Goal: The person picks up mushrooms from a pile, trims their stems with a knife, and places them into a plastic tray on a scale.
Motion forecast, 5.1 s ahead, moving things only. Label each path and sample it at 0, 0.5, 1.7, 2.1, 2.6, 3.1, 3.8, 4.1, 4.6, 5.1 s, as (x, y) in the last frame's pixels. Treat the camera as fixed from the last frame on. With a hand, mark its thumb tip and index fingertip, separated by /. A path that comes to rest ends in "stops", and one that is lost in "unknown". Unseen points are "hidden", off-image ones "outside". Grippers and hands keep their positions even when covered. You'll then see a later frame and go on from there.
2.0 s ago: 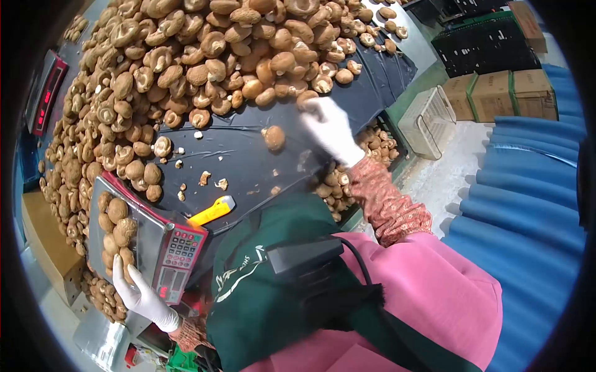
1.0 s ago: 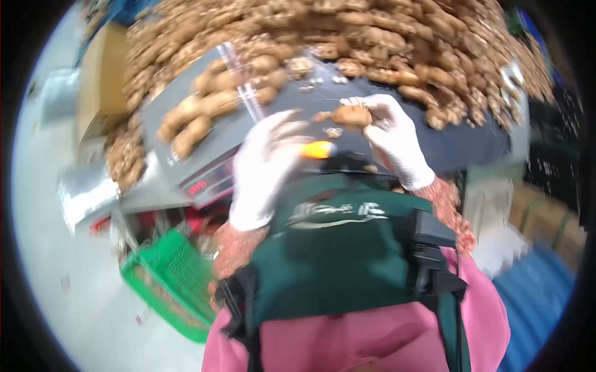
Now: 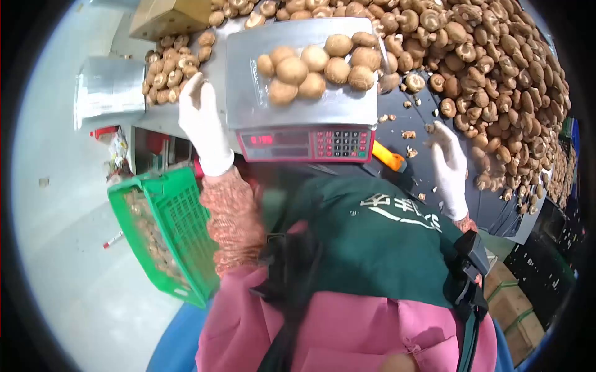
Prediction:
clear plastic tray filled with mushrooms: (319, 70) (320, 67) outside outside stops
clear plastic tray: hidden hidden hidden hidden (203, 69) (313, 77) (318, 71) stops
yellow utility knife: (387, 156) (387, 156) (387, 156) (387, 156) (387, 156) (387, 156) (387, 156) (387, 156) (387, 156) (419, 164)
brown mushroom with long stem: (460, 175) (460, 175) (460, 175) (460, 175) (460, 175) (460, 175) (464, 177) (478, 182) (466, 182) (451, 146)
left hand: (209, 86)/(201, 75) (262, 93)/(259, 87) (82, 88)/(74, 86) (90, 115)/(86, 117) (136, 85)/(132, 86) (303, 118)/(304, 100) (424, 168)/(431, 156) (448, 183)/(453, 170) (468, 197)/(475, 169) (455, 138)/(457, 137)
right hand: (435, 147)/(435, 126) (401, 63)/(395, 60) outside outside (417, 96)/(411, 86) (466, 171)/(463, 162) (458, 183)/(475, 173) (491, 190)/(480, 170) (473, 188)/(463, 173) (432, 168)/(432, 159)

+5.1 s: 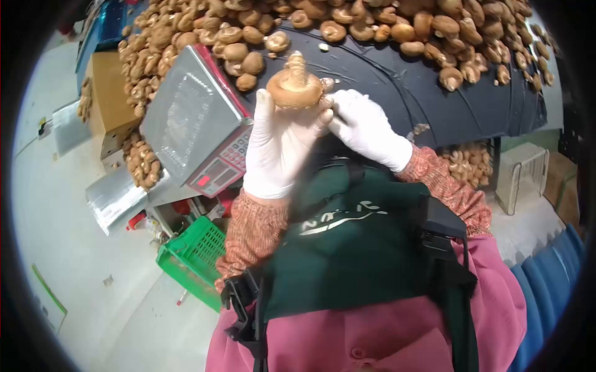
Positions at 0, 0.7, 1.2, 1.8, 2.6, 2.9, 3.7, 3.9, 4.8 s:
yellow utility knife: (321, 118) (373, 99) (351, 125) (336, 129) (372, 108) stops
brown mushroom with long stem: (295, 87) (254, 105) (289, 112) (209, 122) (187, 93) stops
brown mushroom with cracked cap: hidden hidden hidden (422, 34) (422, 34) (433, 39) (409, 79) (418, 78) (400, 92)
left hand: (256, 90)/(298, 71) (222, 116)/(256, 91) (317, 136)/(269, 91) (229, 130)/(192, 110) (178, 102)/(162, 97) (248, 57)/(230, 26) (427, 88)/(417, 39) (410, 66)/(402, 33) (422, 85)/(416, 61)
right hand: (329, 116)/(324, 106) (375, 116)/(378, 101) (354, 132)/(353, 116) (352, 139)/(353, 123) (447, 52)/(455, 36) (458, 42)/(456, 18) (442, 73)/(434, 53) (468, 68)/(437, 53) (424, 103)/(442, 61)

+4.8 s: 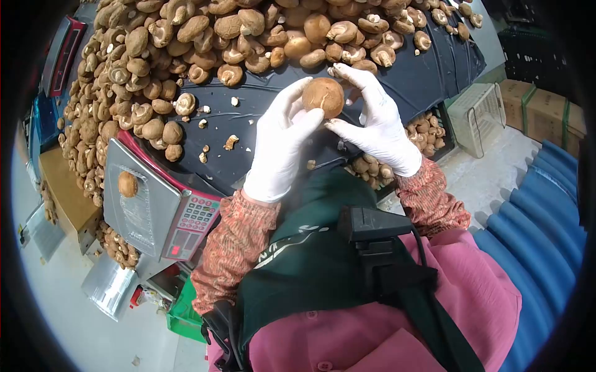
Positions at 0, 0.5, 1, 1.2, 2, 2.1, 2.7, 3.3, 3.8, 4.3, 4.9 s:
brown mushroom with cracked cap: (322, 98) (325, 103) (298, 122) (301, 123) (304, 146) (302, 145) hidden hidden (311, 130) (176, 168) (204, 191)
brown mushroom: (365, 68) (365, 68) (364, 72) (360, 76) (308, 111) (305, 109) (387, 141) hidden hidden hidden hidden
brown mushroom: (383, 56) (383, 56) (383, 56) (383, 56) (383, 56) (383, 56) (383, 56) (381, 73) (330, 112) (141, 170) (141, 200)
left hand: (319, 111)/(311, 81) (320, 113)/(320, 96) (320, 116)/(317, 102) (325, 122)/(323, 103) (276, 107)/(315, 104) (270, 105)/(310, 103) (350, 152)/(351, 150) (339, 135)/(340, 124) (347, 134)/(325, 85) (163, 173)/(129, 155) (139, 219)/(140, 180)
right hand: (331, 123)/(336, 71) (340, 125)/(335, 85) (353, 86)/(367, 59) (359, 94)/(368, 60) (359, 97)/(355, 69) (368, 91)/(366, 68) (384, 150)/(378, 135) (398, 68)/(387, 68) (353, 102)/(340, 93) (349, 90)/(337, 81) (278, 159)/(265, 151)

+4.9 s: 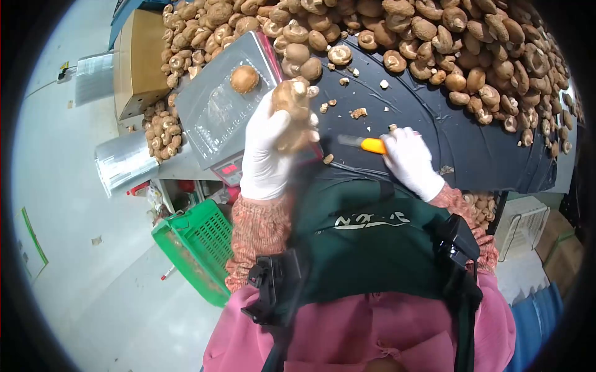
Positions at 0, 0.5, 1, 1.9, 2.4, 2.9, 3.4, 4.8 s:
yellow utility knife: (372, 145) (384, 141) (395, 149) (385, 152) (418, 142) (417, 132) (465, 185) (394, 150)
brown mushroom with cracked cap: (293, 137) (320, 135) (312, 145) (318, 145) (327, 152) (349, 159) (366, 183) hidden
brown mushroom: (291, 99) (337, 110) (300, 112) (342, 129) (352, 143) (375, 154) (453, 188) hidden
left hand: (284, 113)/(295, 83) (351, 131)/(333, 93) (296, 131)/(294, 93) (344, 154)/(337, 108) (348, 160)/(350, 121) (369, 167)/(376, 135) (382, 156)/(385, 146) (230, 101)/(208, 88)
right hand: (390, 153)/(386, 140) (379, 149)/(381, 131) (388, 154)/(393, 141) (381, 159)/(387, 143) (394, 153)/(400, 132) (395, 153)/(391, 139) (451, 195)/(459, 179) (500, 45)/(512, 28)

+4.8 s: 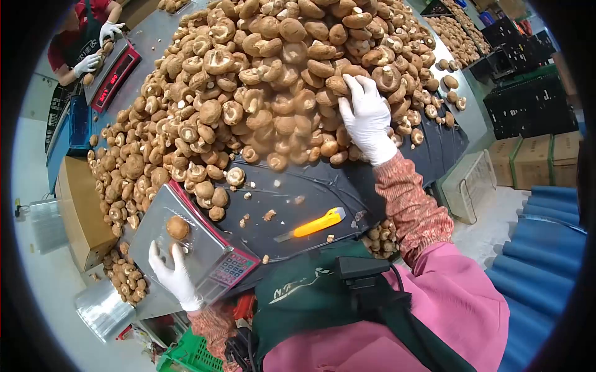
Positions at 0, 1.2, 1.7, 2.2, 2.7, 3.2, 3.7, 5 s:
brown mushroom with rough cap: (339, 86) (308, 134) (262, 185) (267, 210) (224, 256) (173, 262) (173, 267) (175, 269)
small brown mushroom: hidden (335, 208) (335, 208) (307, 199) (252, 240) (222, 285) (291, 255) hidden
left hand: (173, 248)/(153, 242) (320, 150)/(302, 116) (268, 195)/(254, 171) (272, 222)/(258, 194) (230, 270)/(208, 242) (183, 266)/(162, 259) (180, 270)/(153, 264) (281, 190)/(279, 172)
right hand: (344, 100)/(348, 76) (367, 151)/(366, 145) (324, 219)/(326, 192) (316, 197)/(306, 179) (269, 234)/(264, 214) (243, 274)/(239, 257) (303, 255)/(301, 238) (350, 96)/(337, 92)

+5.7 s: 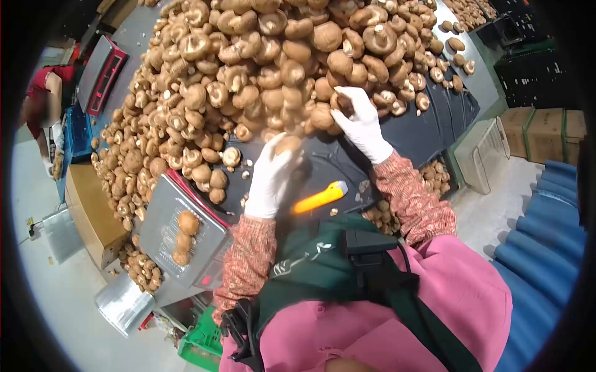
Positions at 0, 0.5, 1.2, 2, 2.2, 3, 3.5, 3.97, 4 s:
brown mushroom: (288, 147) (297, 170) (230, 240) (165, 253) stops
brown mushroom: (341, 100) (317, 141) (259, 171) (165, 236) (166, 232) (166, 232) (166, 232) hidden hidden
brown mushroom: hidden hidden hidden hidden hidden (181, 174) (157, 202) (163, 221) (164, 222)
brown mushroom: hidden hidden hidden hidden hidden hidden (181, 109) (170, 152) (170, 155)
left hand: (287, 152)/(285, 133) (298, 174)/(297, 157) (236, 252)/(220, 227) (169, 257)/(155, 251) (161, 263)/(147, 259) (163, 184)/(178, 167) (154, 215)/(154, 195) (172, 223)/(152, 215) (173, 224)/(153, 215)
right hand: (336, 110)/(339, 90) (322, 153)/(321, 134) (261, 178)/(252, 164) (164, 238)/(162, 228) (182, 157)/(180, 148) (184, 164)/(182, 157) (178, 119)/(179, 104) (176, 152)/(168, 137) (177, 155)/(168, 140)

